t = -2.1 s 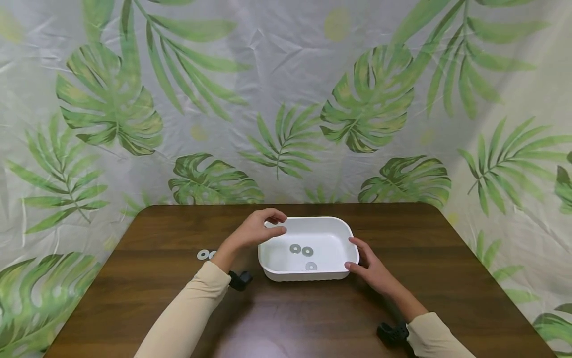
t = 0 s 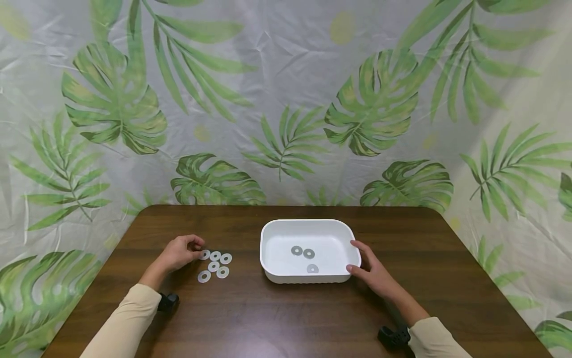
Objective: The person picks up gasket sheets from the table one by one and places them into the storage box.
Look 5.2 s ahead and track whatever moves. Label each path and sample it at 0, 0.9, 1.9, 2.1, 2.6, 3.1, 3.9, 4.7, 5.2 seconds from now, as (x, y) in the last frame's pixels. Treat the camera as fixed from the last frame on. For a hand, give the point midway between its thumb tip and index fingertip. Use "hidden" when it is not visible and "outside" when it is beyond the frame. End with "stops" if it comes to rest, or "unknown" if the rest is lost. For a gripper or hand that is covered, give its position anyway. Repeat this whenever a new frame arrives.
silver ring gasket: (205, 255) (205, 254) (204, 253) (204, 253) (204, 253) (203, 253) (209, 226) (262, 224) (291, 229)
left hand: (209, 250) (209, 254) (208, 254) (209, 254) (210, 254) (211, 254) (216, 227) (269, 225) (296, 229)

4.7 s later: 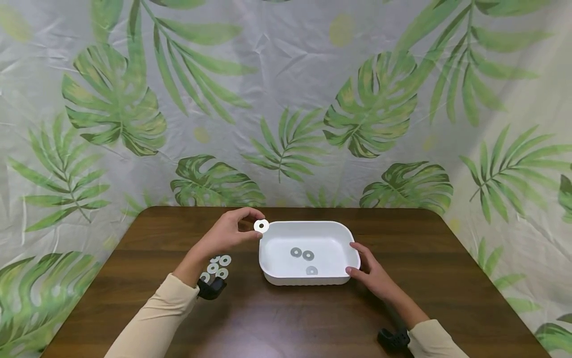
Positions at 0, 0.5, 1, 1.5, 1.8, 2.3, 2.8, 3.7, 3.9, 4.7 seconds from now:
silver ring gasket: (261, 226) (291, 230) (307, 229) (317, 232) (319, 233) (323, 238) (319, 269) stops
left hand: (268, 226) (296, 231) (312, 230) (321, 234) (324, 235) (327, 234) (310, 231) (233, 257) (220, 265) (212, 270)

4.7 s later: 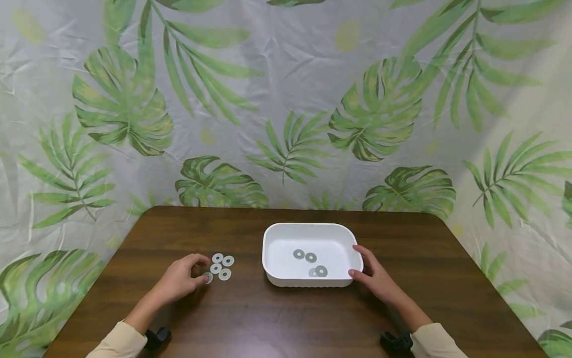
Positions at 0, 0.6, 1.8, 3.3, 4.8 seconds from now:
silver ring gasket: (207, 277) (207, 277) (207, 277) (211, 275) (275, 226)
left hand: (215, 270) (213, 275) (215, 276) (217, 277) (280, 227)

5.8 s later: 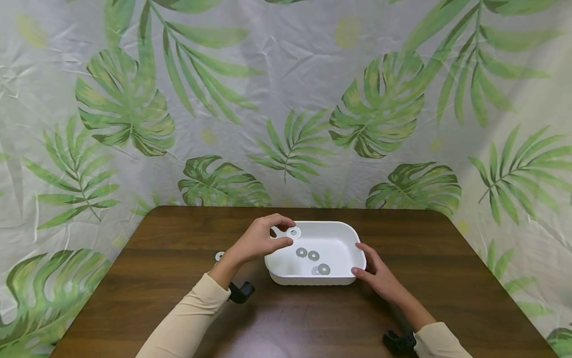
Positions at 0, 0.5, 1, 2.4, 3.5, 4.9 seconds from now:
silver ring gasket: (293, 233) (292, 268) (284, 270) stops
left hand: (297, 233) (296, 235) (272, 237) (223, 254) stops

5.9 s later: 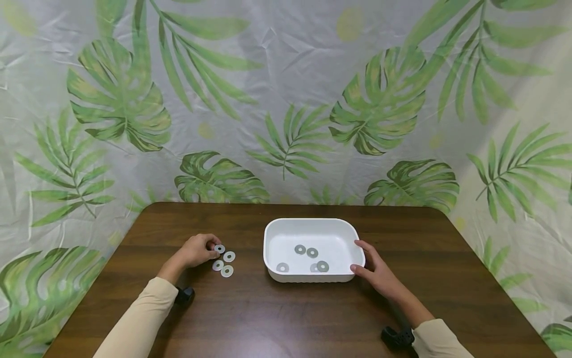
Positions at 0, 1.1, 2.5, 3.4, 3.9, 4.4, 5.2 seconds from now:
silver ring gasket: (219, 249) (252, 222) (307, 206) (328, 217) (327, 237) (325, 256) (325, 256)
left hand: (224, 250) (257, 225) (312, 209) (334, 220) (338, 219) (315, 220) (242, 261)

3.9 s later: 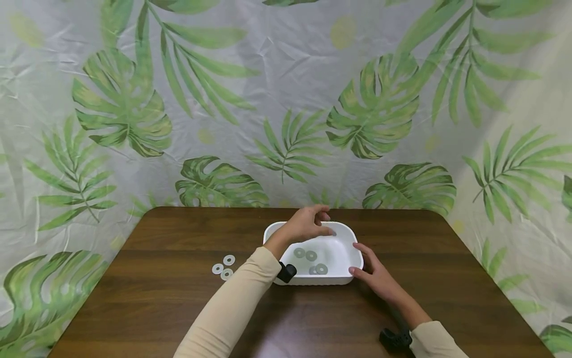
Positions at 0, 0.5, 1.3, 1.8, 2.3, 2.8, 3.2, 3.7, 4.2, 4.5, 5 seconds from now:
silver ring gasket: (325, 239) (324, 258) stops
left hand: (335, 221) (313, 222) (241, 263) (224, 266) stops

